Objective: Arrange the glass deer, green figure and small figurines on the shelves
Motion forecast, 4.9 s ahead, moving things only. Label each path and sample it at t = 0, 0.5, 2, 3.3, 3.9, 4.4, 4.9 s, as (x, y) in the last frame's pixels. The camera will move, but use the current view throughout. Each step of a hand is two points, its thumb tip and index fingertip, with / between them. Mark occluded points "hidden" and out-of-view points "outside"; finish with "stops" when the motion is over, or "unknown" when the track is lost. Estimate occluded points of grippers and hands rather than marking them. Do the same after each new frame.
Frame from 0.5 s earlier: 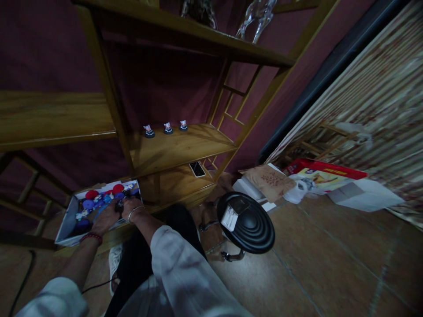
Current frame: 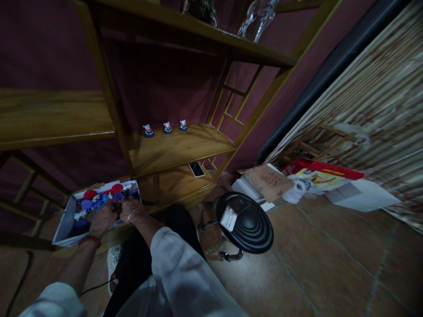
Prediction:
right hand: (121, 214)/(122, 206) (122, 213)/(121, 207) (118, 204)/(118, 201) (112, 208)/(117, 207) (112, 208)/(118, 209) (114, 203)/(119, 204) (118, 202)/(119, 200)

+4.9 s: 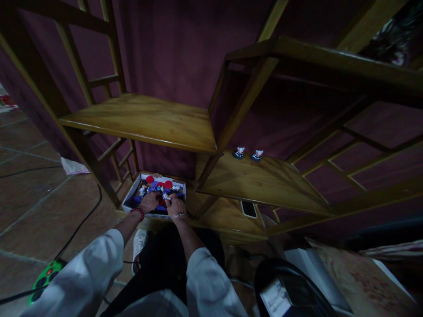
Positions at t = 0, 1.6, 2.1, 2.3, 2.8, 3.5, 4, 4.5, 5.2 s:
left hand: (158, 199)/(163, 197) (160, 196)/(164, 196) (156, 202)/(156, 203) (156, 206)/(156, 205) (156, 203)/(159, 203) (160, 198)/(161, 196) (156, 197)/(159, 196) (160, 206)/(163, 204) (159, 197)/(161, 196)

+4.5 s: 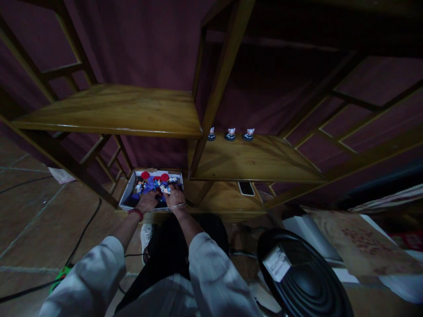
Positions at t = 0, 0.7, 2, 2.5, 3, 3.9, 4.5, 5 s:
left hand: (158, 200)/(162, 197) (156, 192)/(158, 190) (154, 192)/(156, 192) unknown

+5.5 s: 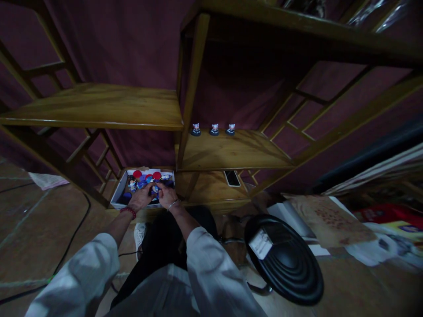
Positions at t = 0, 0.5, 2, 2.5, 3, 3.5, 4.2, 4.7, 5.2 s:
left hand: (155, 194)/(155, 185) (153, 194)/(153, 189) (161, 195)/(160, 194) (161, 196)/(163, 190) (162, 195)/(159, 190) stops
right hand: (161, 192)/(156, 184) (162, 199)/(160, 196) (171, 200)/(166, 193) (170, 203)/(165, 196) (169, 204)/(165, 198) (169, 205)/(165, 199) stops

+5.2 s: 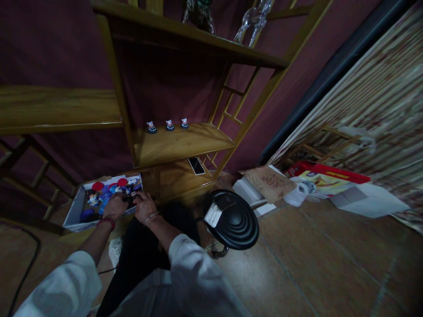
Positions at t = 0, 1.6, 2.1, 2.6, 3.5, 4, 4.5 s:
small dark figurine with black base: (129, 201) (124, 197) (124, 198) (123, 194) (122, 196) (121, 194) (121, 193)
right hand: (136, 207)/(133, 204) (130, 197)/(128, 198) unknown

